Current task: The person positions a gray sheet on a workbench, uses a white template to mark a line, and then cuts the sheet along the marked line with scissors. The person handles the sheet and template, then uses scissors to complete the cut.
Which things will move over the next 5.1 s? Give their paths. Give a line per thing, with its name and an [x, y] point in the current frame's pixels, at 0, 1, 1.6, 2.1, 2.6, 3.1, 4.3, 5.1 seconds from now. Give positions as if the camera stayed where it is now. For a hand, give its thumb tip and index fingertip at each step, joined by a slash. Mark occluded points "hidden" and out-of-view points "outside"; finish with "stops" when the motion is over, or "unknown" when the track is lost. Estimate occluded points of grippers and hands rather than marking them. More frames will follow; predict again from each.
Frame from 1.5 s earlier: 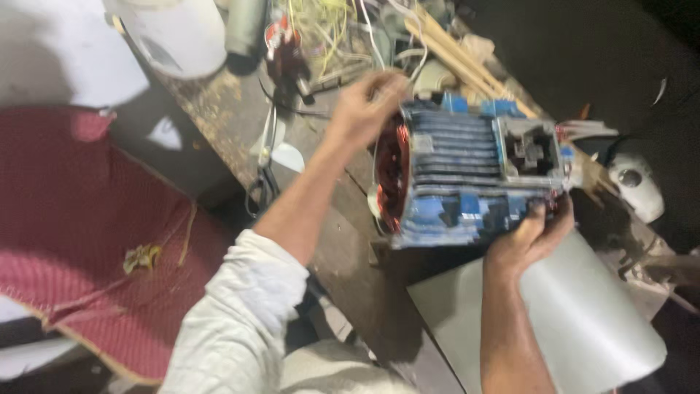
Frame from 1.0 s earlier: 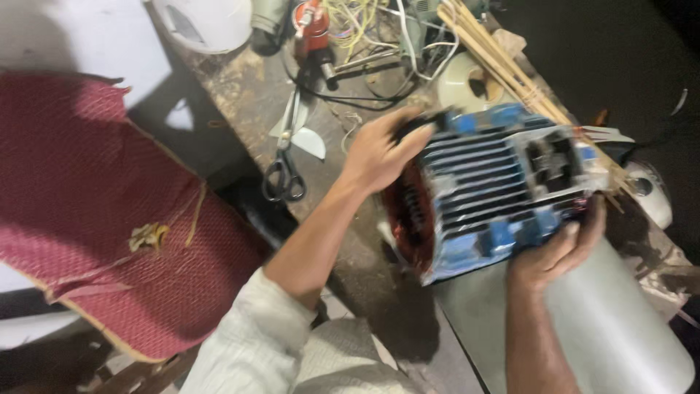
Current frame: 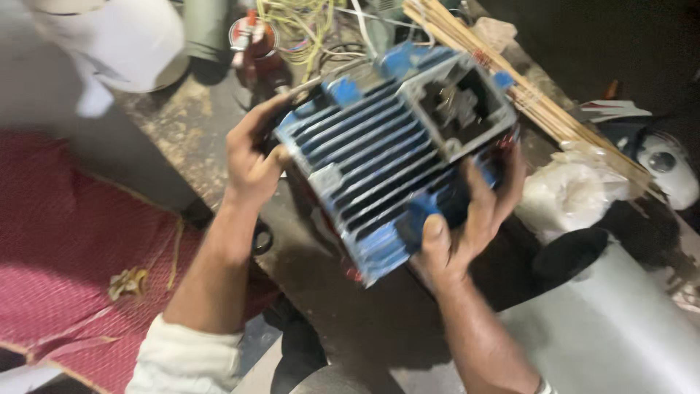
blue finned electric motor housing: [392, 159] [373, 258] stops
large curled gray sheet: [607, 328] [635, 378] [597, 328] outside outside outside [463, 342] [428, 335]
left hand: [294, 149]/[288, 96] [274, 289]/[275, 277] [442, 321]/[436, 285] [442, 321]/[420, 286] [321, 373]/[336, 341] outside outside outside/[398, 375]
right hand: [432, 218]/[470, 157] [452, 322]/[471, 312] outside outside outside outside outside/[593, 388] [510, 352]/[512, 340]

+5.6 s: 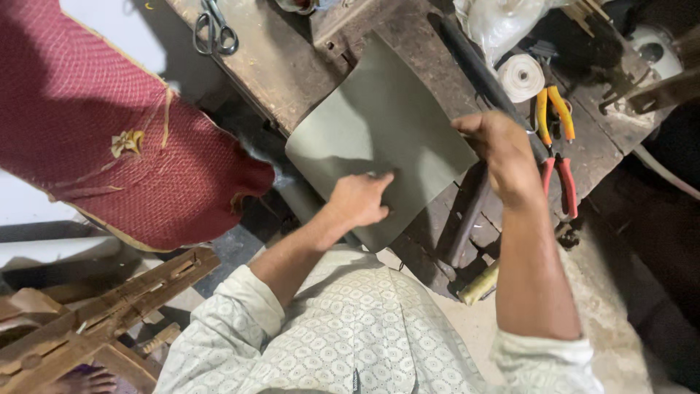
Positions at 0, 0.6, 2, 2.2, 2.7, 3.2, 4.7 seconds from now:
large curled gray sheet: [377, 142] [355, 169] [369, 150] [370, 150] [354, 145] stops
pale green paper piece: hidden hidden [339, 138] [336, 137] [234, 15] [251, 24] [251, 24]
left hand: [388, 212]/[391, 173] [370, 203]/[370, 205] [335, 124]/[335, 113] [328, 119]/[325, 118] outside outside outside
right hand: [488, 108]/[459, 115] [367, 160]/[373, 125] [371, 146]/[374, 118] [373, 146]/[375, 118] [373, 142]/[376, 117] stops

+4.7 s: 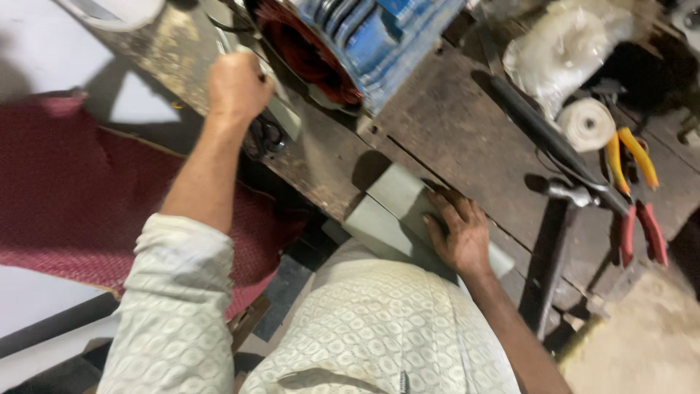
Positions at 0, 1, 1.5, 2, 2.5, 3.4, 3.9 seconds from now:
large curled gray sheet: [410, 219] [416, 230] [414, 228] [412, 229] [413, 228] [413, 235] [416, 240]
white paper template: [267, 72] [374, 191] [357, 186] [381, 189] [385, 184] [395, 203] [394, 200]
left hand: [269, 75]/[255, 72] [377, 204]/[366, 177] [357, 196]/[353, 187] [374, 189]/[375, 171] [378, 185]/[371, 174] [388, 210]/[381, 208] [388, 207]/[383, 199]
right hand: [428, 218]/[434, 192] [422, 214]/[422, 193] stops

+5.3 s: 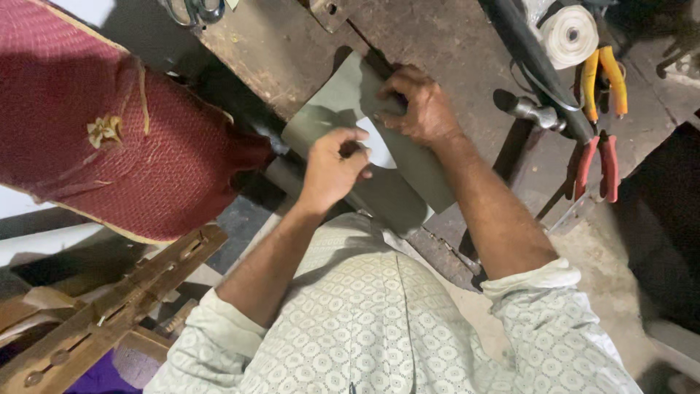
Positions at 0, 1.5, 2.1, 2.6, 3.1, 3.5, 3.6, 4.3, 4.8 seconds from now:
white paper template: [376, 143] [379, 136] [410, 175] [415, 174] [409, 174] [342, 129] [340, 114] [345, 111] [309, 91]
left hand: [367, 152]/[366, 139] [378, 141]/[370, 132] [405, 183]/[401, 177] [409, 181]/[406, 175] [404, 178]/[397, 171] [341, 139]/[318, 113] [334, 123]/[321, 101] [334, 110]/[335, 107] [299, 97]/[299, 85]
right hand: [384, 120]/[386, 93] [409, 159]/[381, 107] [406, 157]/[377, 105] [398, 159]/[373, 104] [396, 154]/[375, 97] [374, 153]/[384, 100] [373, 166]/[386, 107] [370, 165]/[380, 112] [348, 132]/[362, 88]

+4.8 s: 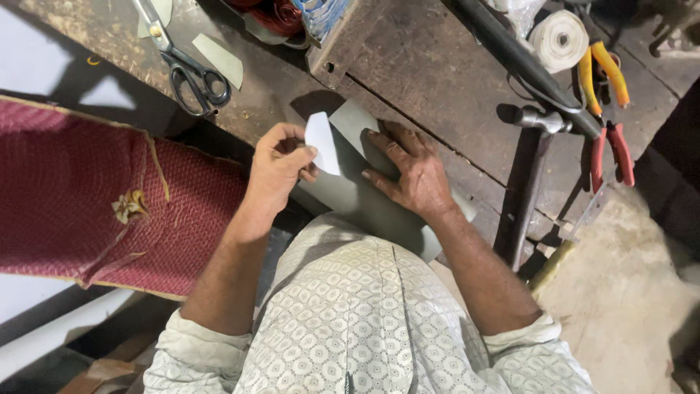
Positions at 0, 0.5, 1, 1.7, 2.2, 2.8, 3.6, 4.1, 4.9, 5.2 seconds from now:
large curled gray sheet: [377, 186] [376, 182] [375, 193] [384, 183] [381, 180] [377, 179] [379, 181] [380, 180] [385, 180] [388, 174]
white paper template: [322, 142] [330, 147] [336, 129] [359, 138] [360, 135] [359, 139] [356, 141] [357, 142] [361, 141] [365, 134]
left hand: [314, 150]/[311, 137] [318, 151]/[315, 118] [323, 129]/[328, 102] [359, 128]/[363, 123] [349, 123]/[345, 96] [352, 143]/[347, 121] [349, 141]/[347, 117] [349, 142]/[347, 117] [352, 139]/[347, 119] [357, 134]/[349, 111]
right hand: [367, 174]/[373, 132] [357, 193]/[361, 151] [361, 178]/[371, 145] [373, 172]/[379, 148] [369, 168]/[376, 138] [371, 171]/[378, 148] [371, 172]/[374, 147] [371, 174]/[375, 146] [376, 168]/[385, 147] [379, 163]/[386, 141]

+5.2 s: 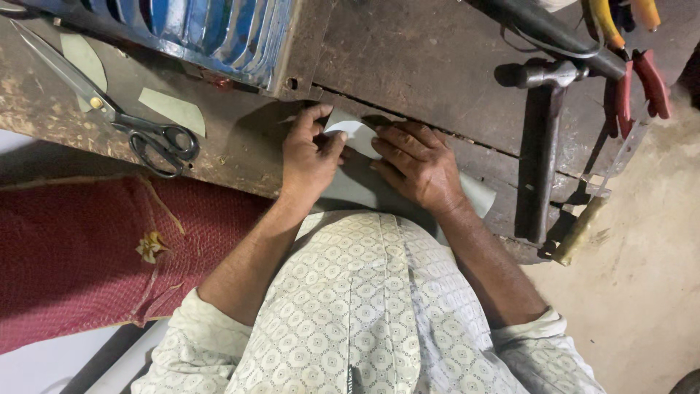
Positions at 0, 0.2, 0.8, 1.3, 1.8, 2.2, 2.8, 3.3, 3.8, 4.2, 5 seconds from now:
large curled gray sheet: [388, 175] [391, 173] [393, 174] [393, 173] [394, 173] [393, 174] [393, 176] [392, 174] [390, 169] [377, 165] [387, 185]
white paper template: [353, 136] [356, 133] [355, 135] [355, 134] [354, 133] [350, 131] [349, 117] [351, 111] [355, 115] [244, 122] [225, 122]
left hand: [345, 135]/[330, 111] [346, 132]/[332, 105] [347, 134]/[331, 107] [347, 133]/[333, 107] [347, 132]/[334, 108] [348, 131]/[336, 107] [342, 121]/[334, 103] [341, 118]/[342, 96] [357, 120]/[347, 110] [235, 130]/[213, 120] [399, 177]/[379, 156]
right hand: [376, 165]/[378, 141] [376, 161]/[377, 135] [379, 162]/[376, 136] [379, 160]/[376, 133] [378, 157]/[375, 130] [379, 157]/[375, 130] [382, 153]/[383, 130] [383, 150]/[386, 122] [387, 148]/[389, 119] [383, 151]/[385, 123] [402, 162]/[380, 134]

